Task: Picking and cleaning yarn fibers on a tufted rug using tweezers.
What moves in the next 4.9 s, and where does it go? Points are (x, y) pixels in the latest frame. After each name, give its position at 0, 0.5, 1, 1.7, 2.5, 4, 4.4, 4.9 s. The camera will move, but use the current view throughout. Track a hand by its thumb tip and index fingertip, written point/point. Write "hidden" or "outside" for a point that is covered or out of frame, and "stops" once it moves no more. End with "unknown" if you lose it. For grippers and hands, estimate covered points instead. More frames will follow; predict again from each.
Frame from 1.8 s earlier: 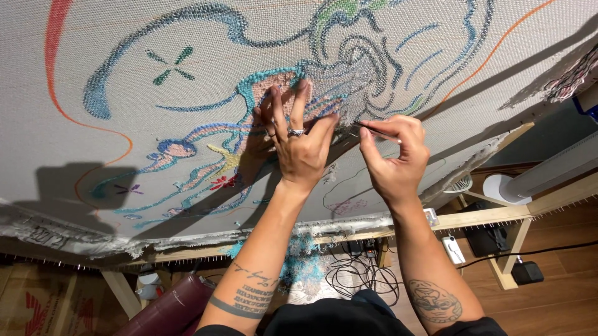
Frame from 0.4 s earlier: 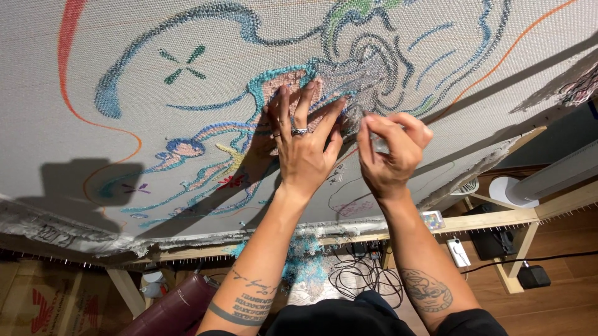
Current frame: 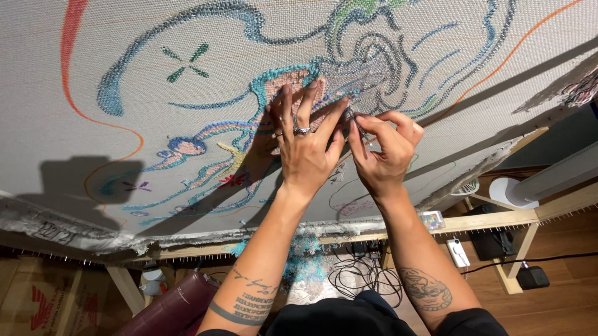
metal tweezers: (362, 132) (370, 135) (383, 137) (376, 144) (386, 133) (384, 150) (354, 137) (376, 149)
left hand: (339, 126)/(348, 102) (339, 126)/(347, 101) (339, 128)/(347, 104) (341, 127)/(348, 103) (352, 113)/(349, 115) (329, 140)/(333, 142) (335, 145)/(331, 144) (335, 145)/(330, 142)
right hand: (353, 120)/(357, 120) (356, 121)/(361, 120) (372, 115)/(374, 114) (363, 121)/(365, 122) (374, 123)/(379, 119) (368, 126)/(369, 128) (344, 125)/(348, 130) (361, 128)/(364, 134)

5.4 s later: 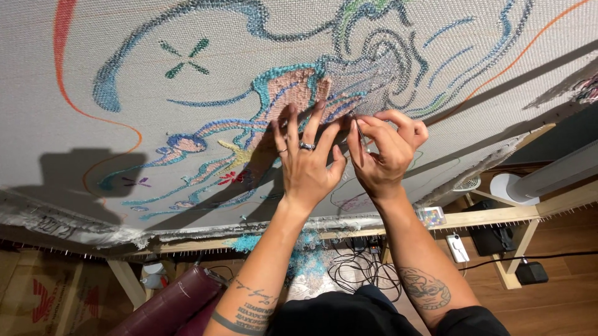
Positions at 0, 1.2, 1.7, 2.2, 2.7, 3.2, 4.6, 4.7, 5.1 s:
metal tweezers: (362, 138) (367, 142) (364, 153) (360, 143) (360, 134) (373, 148) (360, 141) (366, 144) (393, 146)
left hand: (336, 145)/(341, 123) (332, 158)/(337, 116) (332, 160)/(339, 116) (330, 162)/(339, 117) (332, 161)/(339, 117) (334, 157)/(339, 116) (338, 148)/(335, 117) (339, 147)/(336, 117) (361, 131)/(347, 121)
right hand: (353, 119)/(354, 128) (353, 127)/(359, 134) (348, 135)/(351, 141) (345, 125)/(349, 128) (349, 117)/(352, 124) (356, 132)/(360, 134) (347, 119)/(350, 128) (353, 123)/(354, 131) (376, 134)/(386, 137)

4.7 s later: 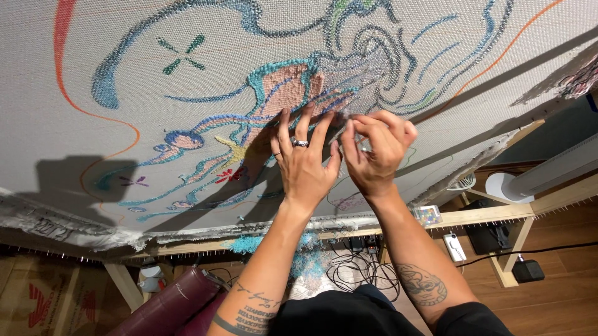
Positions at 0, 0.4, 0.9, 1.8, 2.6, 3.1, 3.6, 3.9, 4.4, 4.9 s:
metal tweezers: (361, 139) (387, 141) (394, 127) (363, 145) (336, 135) (359, 148) (348, 140) (371, 146) (345, 139) (347, 142)
left hand: (335, 144)/(332, 114) (356, 127)/(342, 118) (337, 114)/(336, 114) (299, 137)/(300, 139) (324, 135)/(318, 135) (327, 137)/(320, 135) (331, 141)/(325, 128) (328, 141)/(321, 108) stops
right hand: (349, 119)/(350, 127) (371, 130)/(381, 133) (380, 123)/(383, 123) (350, 139)/(353, 134) (326, 125)/(329, 122) (348, 129)/(347, 131) (339, 124)/(340, 127) (356, 132)/(359, 133) (336, 125)/(337, 126) (338, 129)/(342, 127)

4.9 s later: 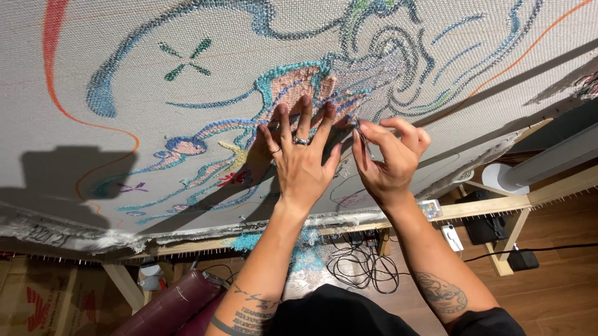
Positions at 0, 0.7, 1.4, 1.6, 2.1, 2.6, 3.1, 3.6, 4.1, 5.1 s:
metal tweezers: (364, 142) (384, 145) (365, 141) (405, 141) (364, 138) (401, 142) (414, 140) (401, 145) (369, 138) (374, 154)
left hand: (340, 144)/(335, 106) (342, 141)/(336, 107) (341, 144)/(342, 118) (342, 144)/(342, 117) (342, 144)/(342, 120) (357, 132)/(350, 122) (354, 109)/(352, 106) (357, 139)/(347, 134) (336, 130)/(337, 127) (336, 137)/(332, 133)
right hand: (354, 129)/(358, 126) (368, 128)/(371, 125) (358, 124)/(359, 128) (393, 120)/(395, 123) (357, 120)/(358, 122) (383, 129)/(390, 131) (398, 129)/(408, 131) (382, 133)/(391, 134) (359, 122)/(361, 126) (355, 136)/(359, 136)

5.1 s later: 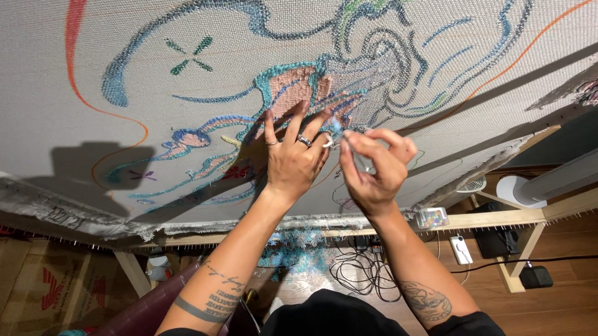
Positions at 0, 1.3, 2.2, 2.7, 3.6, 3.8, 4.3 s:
metal tweezers: (359, 157) (385, 138) (405, 129) (408, 130) (410, 127) (409, 126) (417, 126)
left hand: (328, 139)/(325, 136) (351, 142)/(357, 119) (350, 147)/(355, 119) (347, 122)/(348, 119) (353, 118)/(354, 117) (357, 125)/(359, 120) (359, 115)/(359, 114)
right hand: (342, 139)/(345, 139) (371, 134)/(374, 131) (386, 126)/(390, 121) (389, 126)/(395, 118) (392, 125)/(397, 118) (388, 125)/(395, 118) (400, 123)/(404, 117)

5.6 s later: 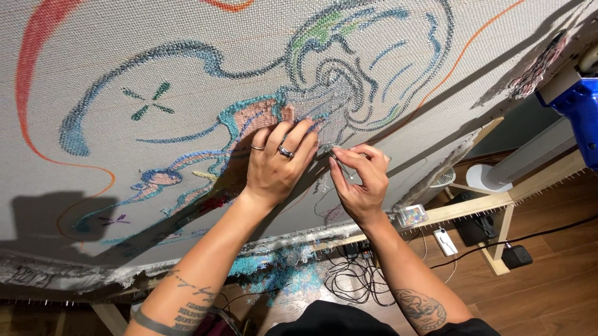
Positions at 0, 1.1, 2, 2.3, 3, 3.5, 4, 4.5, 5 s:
metal tweezers: (344, 167) (326, 157) (328, 158) (333, 161) (327, 159) (329, 167) (322, 154) (340, 159) (343, 155)
left hand: (316, 142)/(315, 129) (304, 140)/(314, 121) (303, 141)/(313, 121) (304, 142)/(313, 121) (302, 143)/(312, 122) (302, 143)/(311, 121) (299, 141)/(311, 120) stops
right hand: (329, 158)/(334, 155) (315, 146)/(318, 146) (316, 145)/(317, 145) (318, 148)/(321, 147) (315, 148)/(320, 148) (314, 156)/(314, 154) (314, 143)/(315, 144) (325, 144)/(328, 143) (328, 138)/(329, 135)

